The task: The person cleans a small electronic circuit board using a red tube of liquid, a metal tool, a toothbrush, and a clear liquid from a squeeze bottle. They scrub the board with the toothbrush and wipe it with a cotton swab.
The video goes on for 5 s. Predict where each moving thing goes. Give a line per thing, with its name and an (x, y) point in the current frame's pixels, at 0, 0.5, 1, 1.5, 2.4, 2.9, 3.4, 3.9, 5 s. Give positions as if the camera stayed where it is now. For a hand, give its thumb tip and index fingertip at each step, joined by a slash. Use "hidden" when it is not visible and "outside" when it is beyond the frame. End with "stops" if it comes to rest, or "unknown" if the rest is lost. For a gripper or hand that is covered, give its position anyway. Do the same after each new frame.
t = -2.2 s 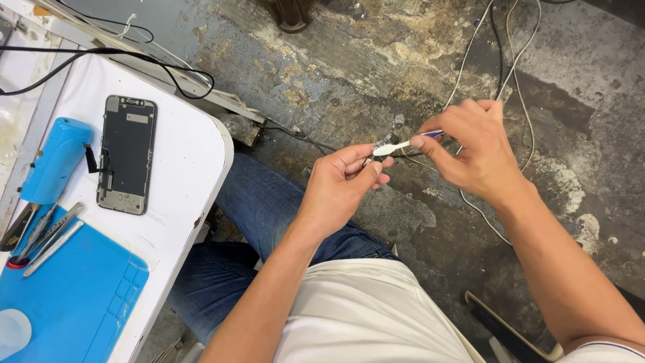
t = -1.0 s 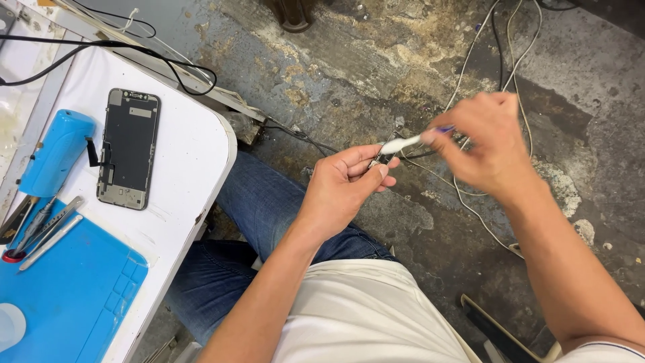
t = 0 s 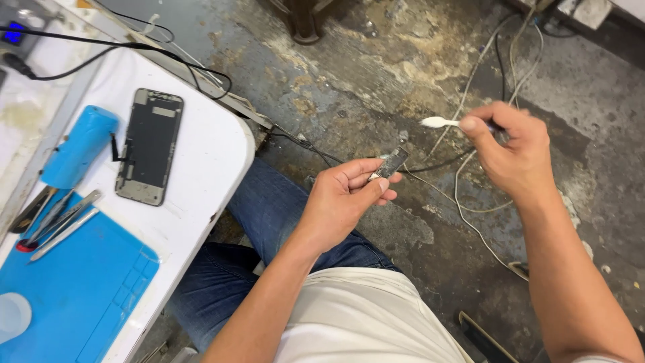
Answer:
small circuit board: (389, 164) (268, 208) (74, 276) (52, 306) (74, 296) (56, 304) (55, 313) stops
white and purple toothbrush: (462, 124) (394, 140) (91, 168) outside outside outside stops
white cotton wad: hidden hidden (22, 143) (22, 143) (93, 191) (137, 220) (133, 235) (129, 249) (129, 246)
left hand: (385, 180)/(383, 158) (261, 232)/(266, 200) (74, 297)/(69, 272) (62, 319)/(44, 304) (86, 302)/(56, 296) (77, 314)/(47, 311) (67, 315)/(47, 312) (67, 314)/(25, 310) (71, 311)/(11, 308)
right hand: (456, 120)/(460, 134) (415, 139)/(398, 153) (133, 170)/(125, 159) outside outside (91, 272)/(87, 265) (66, 288)/(59, 295) (64, 286)/(62, 291) (65, 284)/(62, 286)

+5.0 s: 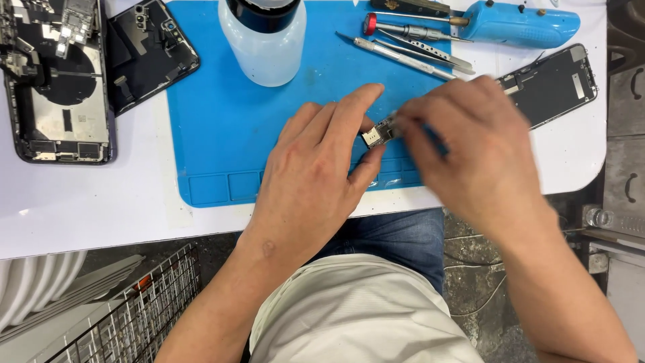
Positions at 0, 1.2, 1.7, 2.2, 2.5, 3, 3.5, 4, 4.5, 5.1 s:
small circuit board: (383, 132) (392, 120) (392, 123) (392, 127) (392, 127) (372, 135) (376, 134) (394, 126) (403, 123) (386, 127)
white cotton wad: (395, 124) (446, 92) (461, 86) (416, 108) (415, 113) (402, 113) (390, 112) (471, 87) (435, 132) (429, 36)
left hand: (378, 145)/(377, 92) (379, 145)/(380, 85) (379, 146)/(379, 89) (378, 145)/(382, 91) (379, 148)/(381, 93) (376, 147)/(377, 88) (380, 146)/(380, 86) (380, 145)/(382, 86) (382, 143)/(387, 83) (379, 144)/(382, 84)
right hand: (400, 117)/(400, 117) (453, 87)/(450, 91) (467, 82)/(471, 87) (430, 114)/(430, 104) (428, 116)/(424, 111) (401, 127)/(390, 129) (411, 114)/(399, 123) (469, 85)/(477, 65) (452, 138)/(453, 130) (411, 131)/(402, 124)

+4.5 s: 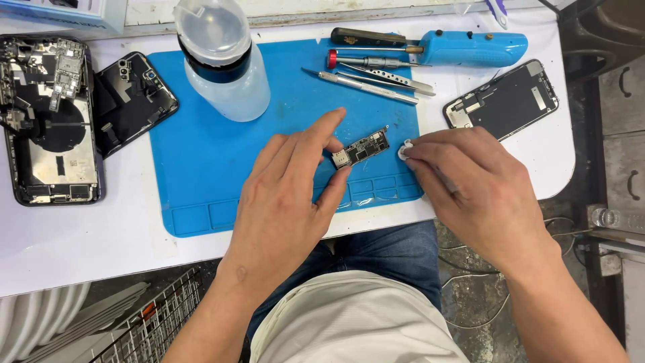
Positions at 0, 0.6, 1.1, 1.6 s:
small circuit board: (361, 149) (346, 154) (352, 158) (354, 157)
white cotton wad: (406, 150) (384, 64) outside hidden
left hand: (345, 168)/(341, 115) (343, 169)/(336, 116) (333, 170)/(336, 130) (338, 174)/(337, 142)
right hand: (413, 158)/(413, 151) (373, 155)/(364, 149) outside unknown

